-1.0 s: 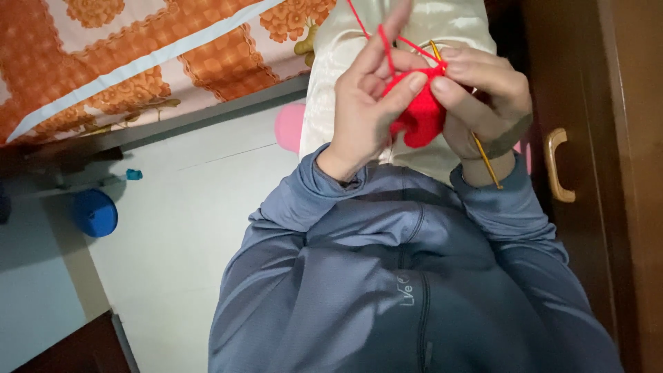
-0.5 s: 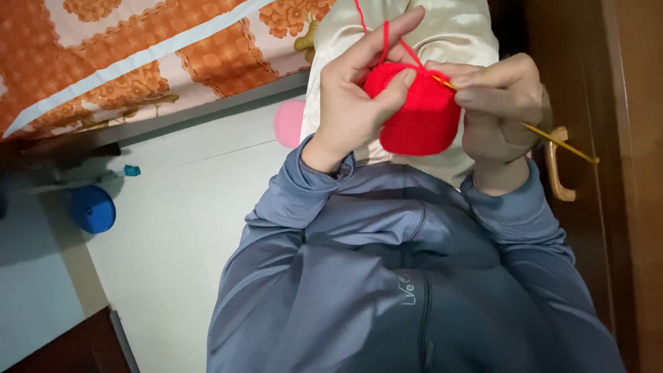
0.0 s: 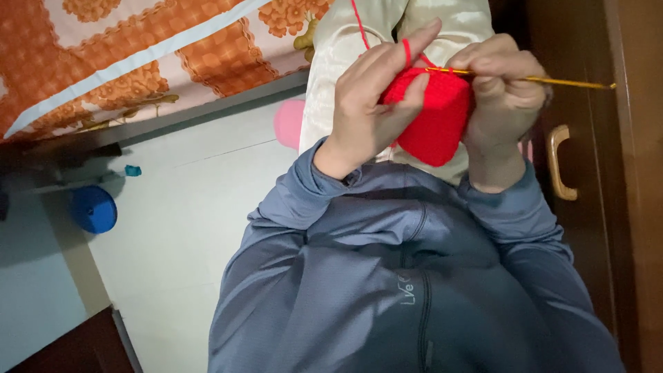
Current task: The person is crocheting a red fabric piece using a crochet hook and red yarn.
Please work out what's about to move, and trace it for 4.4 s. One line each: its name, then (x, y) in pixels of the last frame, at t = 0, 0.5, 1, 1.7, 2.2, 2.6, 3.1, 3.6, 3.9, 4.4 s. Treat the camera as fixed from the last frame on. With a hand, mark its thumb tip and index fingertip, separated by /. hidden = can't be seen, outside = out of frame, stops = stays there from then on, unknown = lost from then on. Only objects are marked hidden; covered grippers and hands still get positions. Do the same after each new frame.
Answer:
red crocheted fabric piece: (433, 116) (438, 114) (424, 123) (401, 125) (418, 115) (425, 117) (426, 120) (424, 115) (421, 103) (422, 116)
gold crochet hook: (521, 78) (503, 74) (504, 81) (528, 83) (510, 66) (507, 67) (525, 55) (530, 81) (486, 120) (500, 127)
red yarn strand: (406, 49) (424, 82) (386, 36) (397, 33) (400, 28) (405, 31) (392, 35) stops
left hand: (420, 68)/(431, 32) (427, 83)/(446, 65) (421, 74)/(402, 4) (408, 88)/(426, 14) (428, 82)/(421, 8) (434, 84)/(421, 7) (416, 75)/(417, 11) (410, 74)/(409, 9) (417, 67)/(407, 8) (417, 73)/(419, 7)
right hand: (481, 78)/(476, 70) (474, 65)/(468, 50) (474, 80)/(462, 68) (466, 78)/(461, 64) (479, 70)/(469, 62) (464, 72)/(459, 60) (485, 65)/(483, 50) (469, 64)/(462, 67) (441, 78)/(433, 81) (466, 96)/(456, 105)

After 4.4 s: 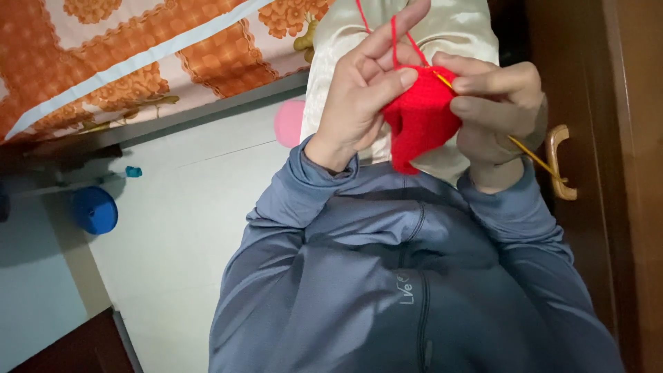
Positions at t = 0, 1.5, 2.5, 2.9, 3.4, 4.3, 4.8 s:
red crocheted fabric piece: (421, 116) (427, 116) (421, 119) (417, 118) (409, 121) (422, 123) (426, 133)
gold crochet hook: (499, 127) (508, 90) (500, 83) (521, 90) (536, 86) (502, 76) (497, 114)
red yarn strand: (394, 36) (405, 49) (390, 38) (389, 29) (397, 32) (415, 28) (416, 44)
left hand: (416, 73)/(418, 8) (422, 72)/(424, 26) (419, 73)/(403, 6) (424, 81)/(404, 4) (411, 87)/(425, 15) (431, 83)/(430, 6) (424, 87)/(442, 20)
right hand: (465, 96)/(455, 105) (465, 73)/(456, 66) (471, 83)/(467, 67) (464, 79)/(459, 76) (468, 77)/(458, 80) (462, 74)/(457, 68) (474, 100)/(447, 92)

